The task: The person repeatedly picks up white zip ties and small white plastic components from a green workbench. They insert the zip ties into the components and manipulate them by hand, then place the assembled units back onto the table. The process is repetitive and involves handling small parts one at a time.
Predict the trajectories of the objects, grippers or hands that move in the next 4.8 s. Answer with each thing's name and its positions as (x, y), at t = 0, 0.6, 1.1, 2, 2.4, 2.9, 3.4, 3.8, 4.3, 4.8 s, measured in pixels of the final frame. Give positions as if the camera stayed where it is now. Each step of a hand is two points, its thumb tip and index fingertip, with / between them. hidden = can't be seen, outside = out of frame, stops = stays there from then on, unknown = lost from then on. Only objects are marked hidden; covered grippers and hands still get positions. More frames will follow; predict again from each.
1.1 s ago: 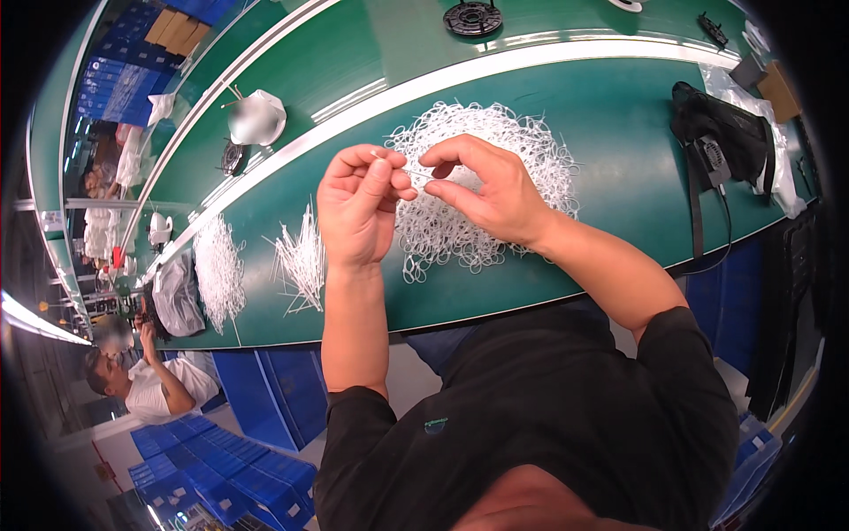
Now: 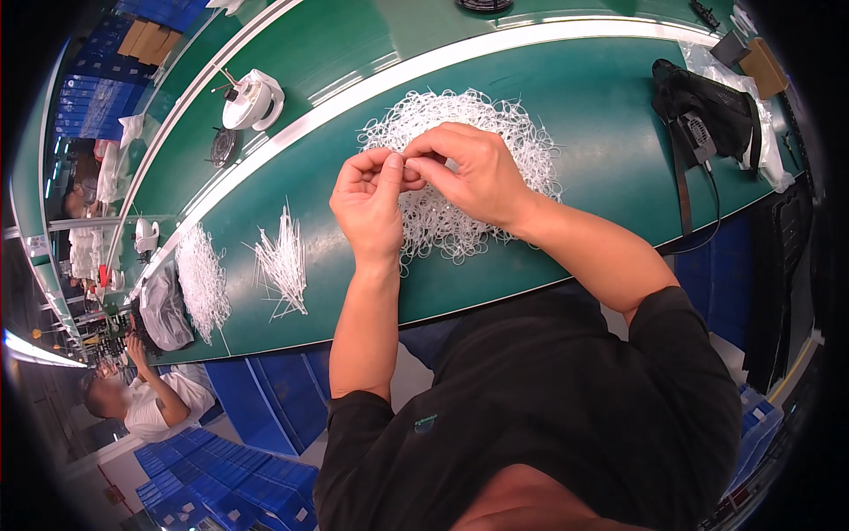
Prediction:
white zip tie: hidden hidden hidden hidden (305, 181) (398, 163) (402, 165) (403, 166) (414, 161) hidden
left hand: (395, 156)/(391, 152) (415, 164)/(415, 154) (270, 208)/(266, 210) (247, 213)/(246, 217) (270, 181)/(272, 177) (382, 158)/(377, 152) (391, 164)/(387, 157) (391, 163)/(388, 159) (415, 172)/(412, 164) (257, 221)/(252, 224)
right hand: (421, 158)/(416, 154) (425, 151)/(426, 139) (427, 151)/(427, 146) (425, 156)/(425, 152) (411, 179)/(406, 148) (420, 167)/(419, 154) (420, 163)/(415, 160) (421, 165)/(416, 160) (424, 163)/(425, 156) (423, 159)/(423, 152)

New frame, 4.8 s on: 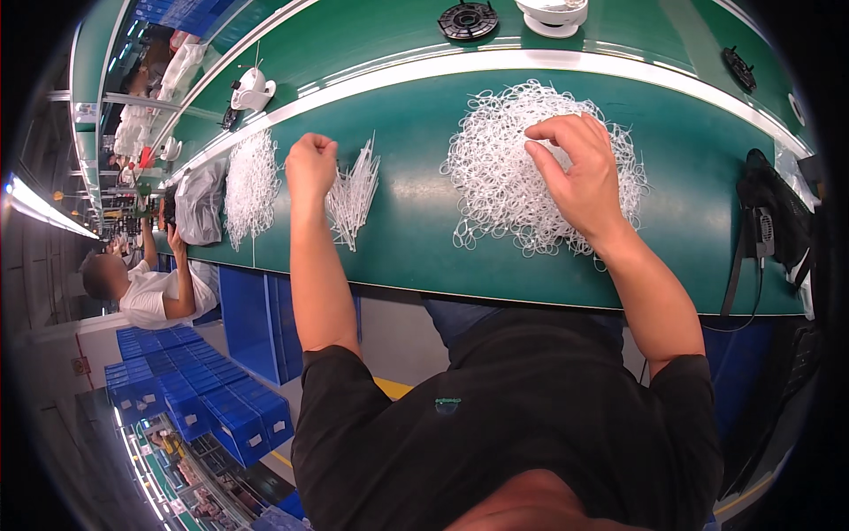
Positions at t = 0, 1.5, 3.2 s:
left hand: (334, 144)/(327, 146) (475, 131)/(478, 123) (512, 145)/(518, 127)
right hand: (535, 145)/(537, 139) (514, 168)/(521, 155) (531, 145)/(541, 133)

